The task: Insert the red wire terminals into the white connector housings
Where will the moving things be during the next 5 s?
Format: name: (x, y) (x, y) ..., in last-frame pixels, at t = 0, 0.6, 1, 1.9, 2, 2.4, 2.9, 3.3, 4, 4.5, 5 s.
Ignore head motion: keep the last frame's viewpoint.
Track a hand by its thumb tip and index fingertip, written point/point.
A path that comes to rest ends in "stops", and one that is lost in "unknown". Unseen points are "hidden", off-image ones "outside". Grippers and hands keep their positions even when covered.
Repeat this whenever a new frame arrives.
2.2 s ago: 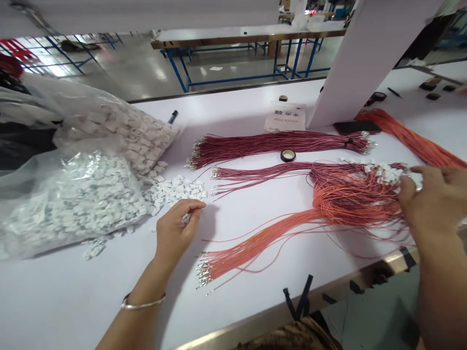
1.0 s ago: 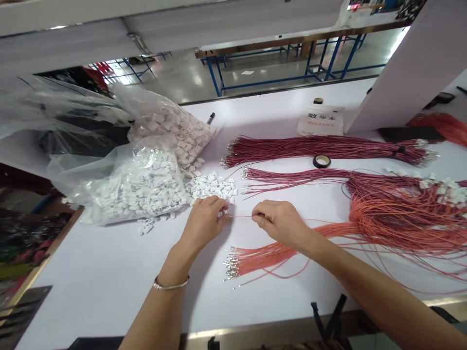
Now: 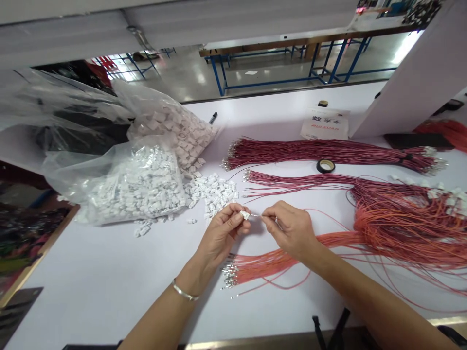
white connector housing: (244, 215) (249, 218) (251, 219) (252, 220) (252, 221) (253, 221) stops
orange-red wire: (315, 210) (315, 206) (315, 206) (314, 205) (314, 205) stops
left hand: (245, 216)/(242, 212) (250, 218)/(248, 214) (252, 220)/(251, 215) (254, 221)/(252, 218) (254, 222)/(252, 219) (256, 222)/(253, 220) (258, 223)/(256, 222) stops
right hand: (265, 216)/(261, 221) (268, 223)/(263, 228) (269, 223)/(268, 231) (269, 222)/(267, 230) (269, 223)/(267, 231) (268, 224)/(267, 232) (266, 226)/(266, 233) (267, 224)/(266, 231) (265, 223)/(264, 232) stops

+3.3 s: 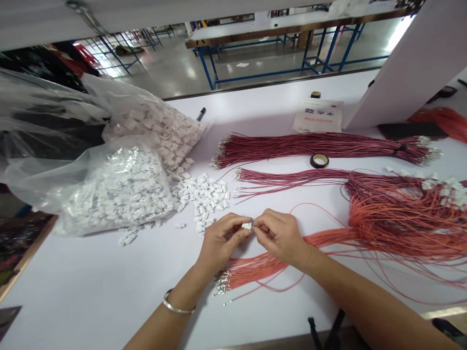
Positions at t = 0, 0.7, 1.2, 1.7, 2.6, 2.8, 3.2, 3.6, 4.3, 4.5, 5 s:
orange-red wire: (307, 203) (305, 201) (303, 200) (305, 201) (317, 204) (319, 205) (316, 203) (316, 205) (306, 201) stops
right hand: (259, 226)/(258, 234) (256, 225)/(256, 234) (256, 225)/(256, 232) (256, 226)/(255, 233) (268, 196)/(270, 196) (268, 196)/(269, 197) (248, 197)/(249, 201) (262, 197)/(262, 203) (262, 223)/(262, 229) stops

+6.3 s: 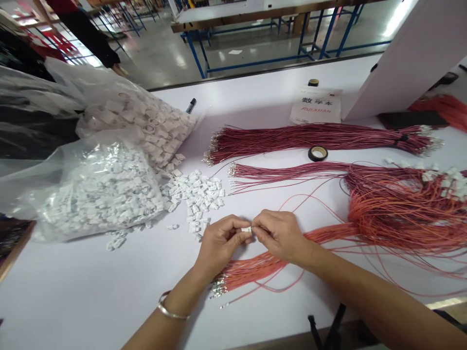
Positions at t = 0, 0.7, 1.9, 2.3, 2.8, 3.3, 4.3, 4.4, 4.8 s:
white connector housing: hidden hidden hidden hidden (220, 210) (220, 210) (223, 219) (225, 220) (236, 222)
orange-red wire: hidden hidden hidden hidden (304, 234) (312, 224) (297, 223) (296, 223) (290, 198)
left hand: (251, 232)/(251, 231) (250, 233)/(252, 232) (207, 206)/(210, 199) (216, 205)/(217, 203) (223, 214)/(222, 207) (225, 215)/(224, 209) (226, 222)/(224, 217) (231, 225)/(228, 219) (241, 226)/(237, 220)

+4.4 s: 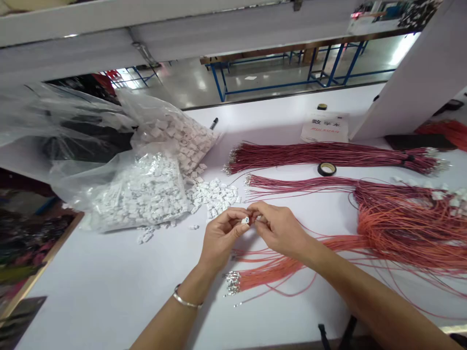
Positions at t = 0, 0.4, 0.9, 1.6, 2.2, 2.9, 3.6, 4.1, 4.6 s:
white connector housing: (245, 221) (252, 225) (257, 225) (257, 227) (258, 227) stops
orange-red wire: (308, 228) (302, 207) (302, 205) (303, 204) (306, 205) (304, 210) (305, 213) stops
left hand: (250, 225)/(247, 220) (257, 229)/(253, 223) (257, 225)/(260, 225) (262, 229)/(262, 226) (262, 230)/(263, 227) (263, 230)/(266, 228) (262, 230)/(263, 227) (262, 229)/(263, 226) (264, 231)/(266, 229)
right hand: (260, 221)/(248, 216) (273, 224)/(271, 229) (274, 227)/(271, 231) (276, 228)/(273, 236) (279, 228)/(277, 240) (277, 229)/(279, 243) (276, 230)/(275, 240) stops

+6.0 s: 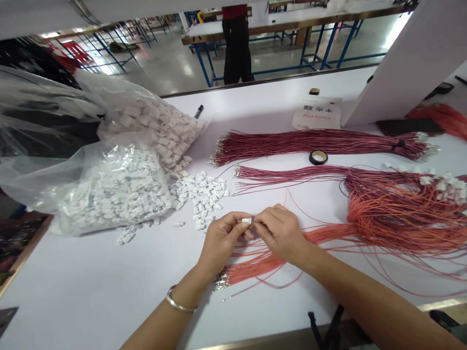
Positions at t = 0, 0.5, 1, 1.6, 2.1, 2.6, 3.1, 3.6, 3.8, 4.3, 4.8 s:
white connector housing: (247, 221) (246, 221) (247, 220) (220, 205) (239, 217) (236, 213) (238, 216) (241, 219) (242, 219) (244, 221) (245, 222)
orange-red wire: (295, 204) (296, 203) (294, 202) (282, 224) (283, 225) (272, 227) (273, 247) (275, 252) (274, 253) (276, 260) (276, 264)
dark red wire: hidden hidden hidden hidden (300, 183) (303, 190) stops
left hand: (250, 222)/(253, 219) (251, 222)/(252, 220) (252, 222)/(253, 219) (223, 207)/(223, 203) (242, 218)/(244, 216) (238, 215)/(240, 211) (242, 218)/(242, 214) (246, 222)/(247, 218) (246, 220)/(246, 218) (247, 222)/(249, 220) (249, 223)/(251, 222)
right hand: (258, 221)/(258, 229) (256, 222)/(256, 229) (258, 222)/(258, 231) (277, 219)/(277, 230) (265, 191)/(264, 193) (257, 203)/(255, 204) (256, 223)/(255, 224) (264, 218)/(264, 224) (263, 220)/(263, 228) (261, 224)/(262, 232) (263, 224)/(263, 231)

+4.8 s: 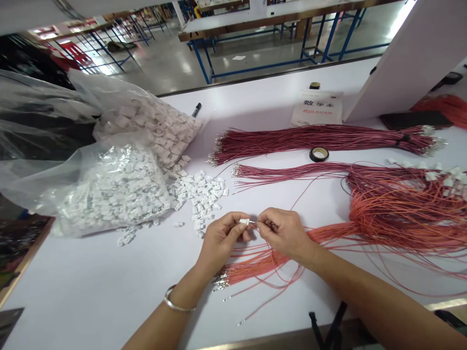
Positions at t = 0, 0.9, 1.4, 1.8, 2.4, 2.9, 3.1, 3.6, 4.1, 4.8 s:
white connector housing: (244, 222) (249, 225) (247, 223) (248, 224) (248, 225) (235, 214) (232, 211) hidden hidden hidden
orange-red wire: (276, 264) (277, 272) (276, 271) (277, 271) (277, 272) (281, 246) (289, 237) hidden hidden hidden
orange-red wire: hidden hidden hidden hidden hidden hidden hidden (314, 232) (314, 232) (304, 230)
left hand: (248, 223)/(250, 222) (253, 226)/(256, 224) (251, 224)/(254, 221) (251, 225)/(254, 222) (252, 226)/(255, 224) (239, 217)/(240, 212) (234, 217)/(232, 202) (239, 227)/(242, 221) (237, 222)/(236, 226) (220, 207)/(220, 206)
right hand: (262, 224)/(263, 231) (259, 225)/(260, 233) (260, 223)/(259, 230) (260, 225)/(259, 232) (259, 224)/(259, 232) (251, 231)/(253, 219) (271, 212)/(264, 216) (456, 187)/(464, 185) (332, 204)/(323, 202) (253, 206)/(250, 208)

